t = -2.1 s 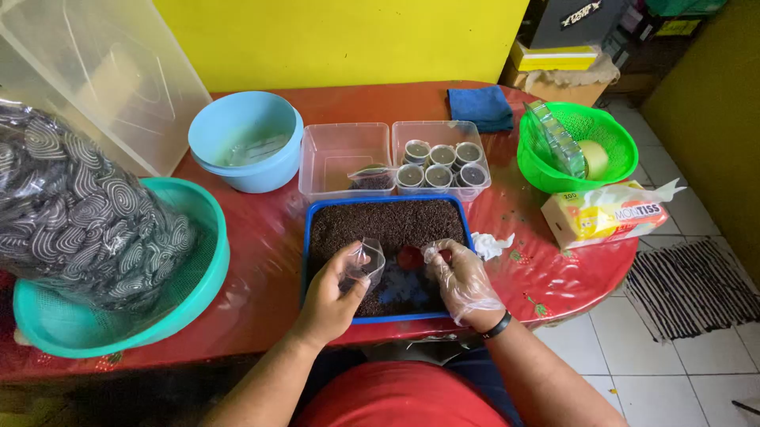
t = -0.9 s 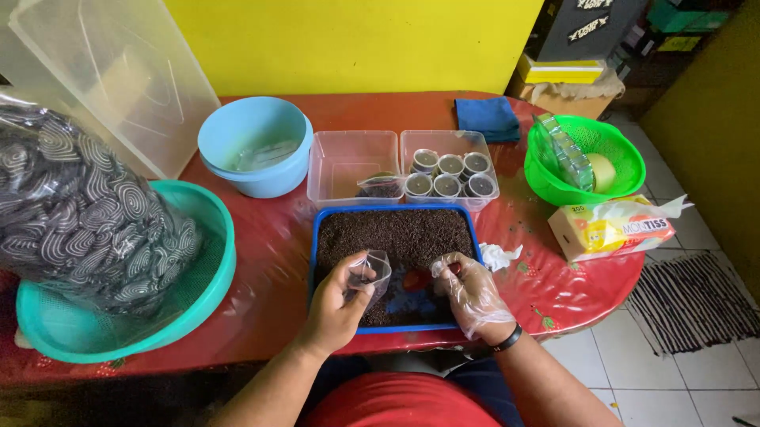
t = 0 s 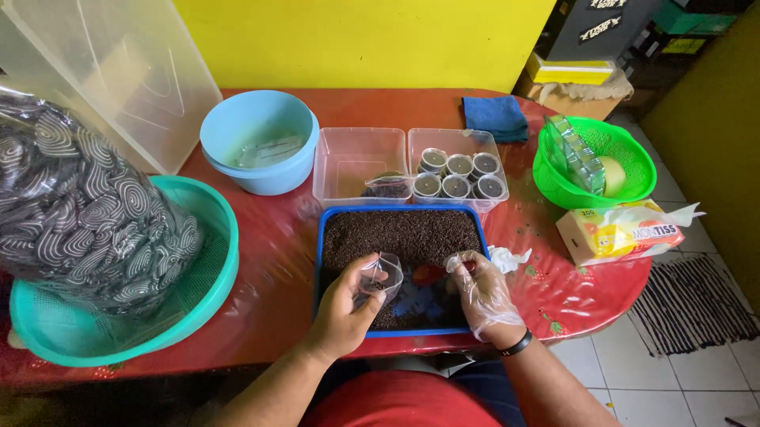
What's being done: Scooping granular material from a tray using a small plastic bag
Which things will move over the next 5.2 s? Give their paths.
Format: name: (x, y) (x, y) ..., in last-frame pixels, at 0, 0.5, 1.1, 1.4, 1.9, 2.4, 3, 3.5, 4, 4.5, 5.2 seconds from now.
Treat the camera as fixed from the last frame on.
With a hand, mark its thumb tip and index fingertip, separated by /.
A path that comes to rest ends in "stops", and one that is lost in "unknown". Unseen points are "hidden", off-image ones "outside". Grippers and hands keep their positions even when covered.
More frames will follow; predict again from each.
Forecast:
red plastic spoon: (430, 274) (430, 277) (431, 274) (441, 264) (444, 263) (444, 255) (434, 256) (416, 291) (430, 247) (429, 258) (434, 270)
left hand: (380, 293)/(377, 258) (381, 296)/(378, 259) (381, 295)/(377, 258) (381, 295)/(378, 258) (381, 294)/(379, 259) (383, 295)/(378, 255) (385, 295)/(377, 254) (382, 294)/(373, 254) (386, 300)/(373, 253) stops
right hand: (454, 263)/(449, 268) (451, 263)/(438, 266) (454, 260)/(442, 264) (464, 256)/(458, 258) (474, 254)/(454, 253) (494, 246)/(479, 252) (481, 230)/(452, 245) (418, 261)/(406, 270) (478, 228)/(466, 234) (463, 234)/(448, 245) (413, 272)/(410, 267)

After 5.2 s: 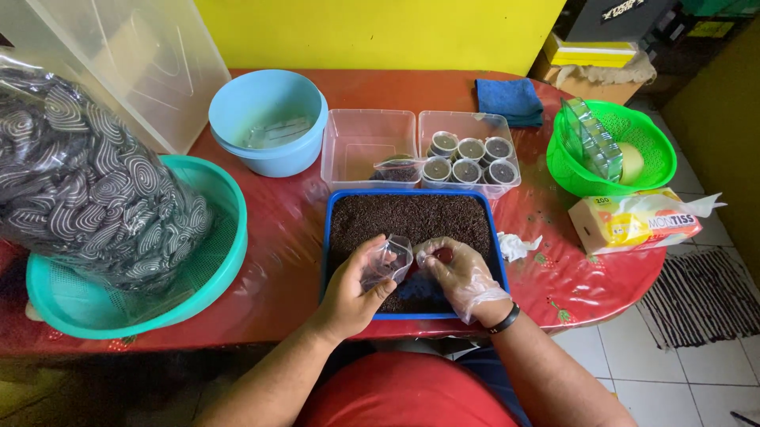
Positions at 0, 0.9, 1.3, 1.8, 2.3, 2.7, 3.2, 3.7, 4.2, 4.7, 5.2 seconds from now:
red plastic spoon: (441, 256) (448, 254) (444, 256) (418, 247) (423, 246) (426, 239) (429, 231) (436, 260) (449, 242) (439, 233) (438, 257)
right hand: (419, 257)/(416, 252) (424, 251)/(419, 248) (418, 252)/(417, 248) (418, 253)/(418, 247) (426, 245)/(427, 240) (433, 239)/(433, 233) (454, 244)/(448, 239) (444, 257)/(442, 256) (458, 243)/(462, 238) (460, 258)/(455, 258) (445, 256)/(443, 254)

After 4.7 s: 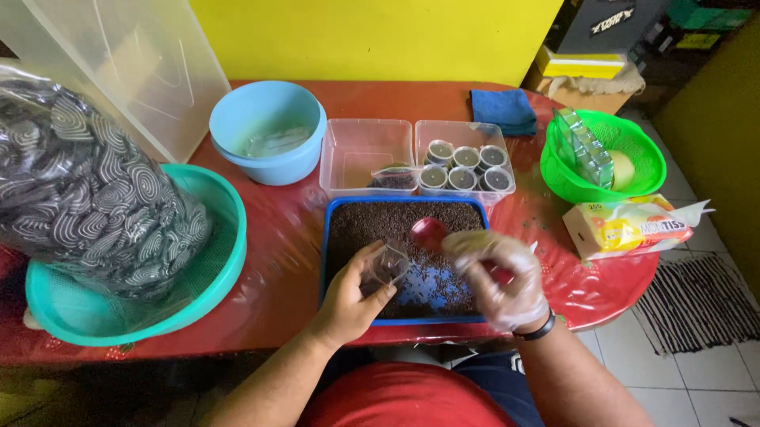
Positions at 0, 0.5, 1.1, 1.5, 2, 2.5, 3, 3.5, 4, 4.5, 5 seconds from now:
red plastic spoon: (437, 237) (436, 262) (448, 242) (424, 245) (442, 267) (448, 245) (441, 239) (446, 261) (449, 242) (446, 246) (454, 262)
right hand: (458, 261)/(453, 262) (443, 262)/(441, 259) (459, 254)/(459, 248) (444, 277)/(435, 270) (452, 268)/(449, 264) (458, 254)/(455, 250) (458, 257)/(454, 251) (458, 263)/(455, 261) (462, 261)/(459, 260) (456, 254)/(452, 255) (461, 265)/(460, 261)

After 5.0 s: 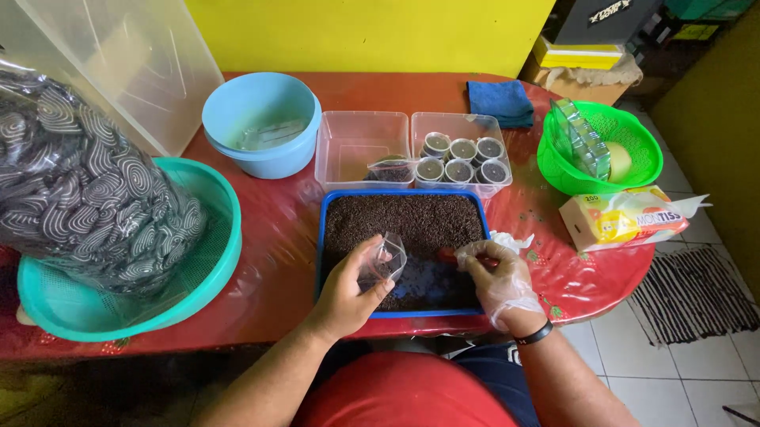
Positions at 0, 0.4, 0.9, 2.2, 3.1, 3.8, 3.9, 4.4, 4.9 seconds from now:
red plastic spoon: (451, 255) (455, 239) (436, 237) (452, 243) (449, 260) (451, 243) (440, 238) (445, 244) (453, 255)

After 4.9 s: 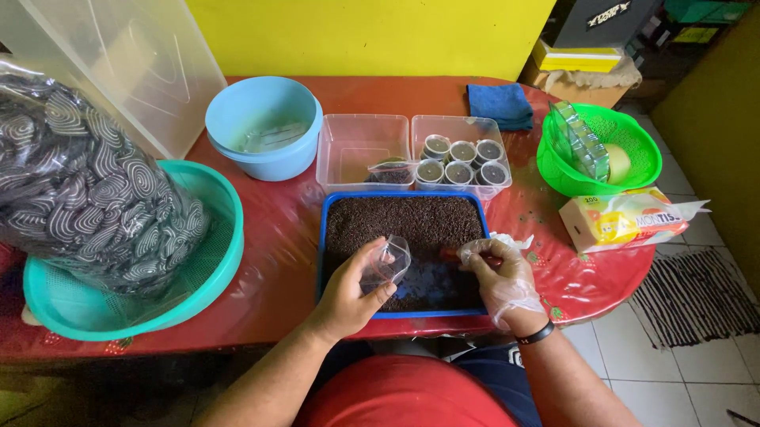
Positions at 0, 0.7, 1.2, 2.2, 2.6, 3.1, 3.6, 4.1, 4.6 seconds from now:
small clear plastic bag: (386, 263) (385, 263) (390, 268) (393, 269) (395, 270) (398, 267) stops
red plastic spoon: (454, 255) (435, 237) (427, 283) (411, 260) (413, 261) (414, 260) (413, 249) (443, 250) (450, 241)
left hand: (395, 285)/(384, 241) (395, 285)/(382, 237) (400, 283)/(388, 235) (305, 263)/(311, 250) (304, 263)/(305, 257) (371, 271)/(372, 240) (408, 275)/(401, 241) (410, 285)/(399, 245) (413, 286)/(399, 241)
right hand: (466, 254)/(465, 250) (454, 257)/(450, 252) (412, 278)/(405, 274) (416, 277)/(412, 271) (419, 276)/(411, 273) (420, 276)/(411, 272) (421, 273)/(419, 265) (460, 244)/(459, 242) (460, 238)/(465, 231)

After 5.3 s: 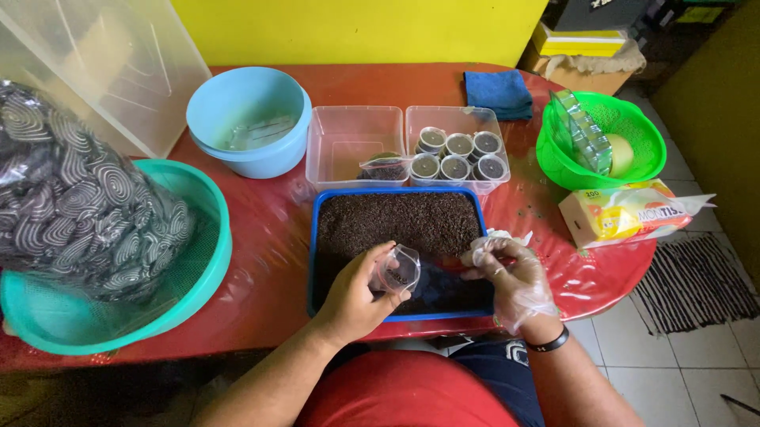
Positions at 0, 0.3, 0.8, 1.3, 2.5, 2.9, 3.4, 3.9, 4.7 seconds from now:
red plastic spoon: (456, 261) (458, 261) (458, 249) (450, 240) (449, 244) (449, 244) (464, 268) (458, 250) (468, 272)
right hand: (477, 251)/(481, 252) (471, 252)/(473, 249) (475, 253)/(480, 246) (467, 249)/(471, 245) (465, 251)/(467, 244) (477, 253)/(475, 244) (485, 264)/(486, 260) (479, 261)/(482, 252) (490, 269)/(491, 265)

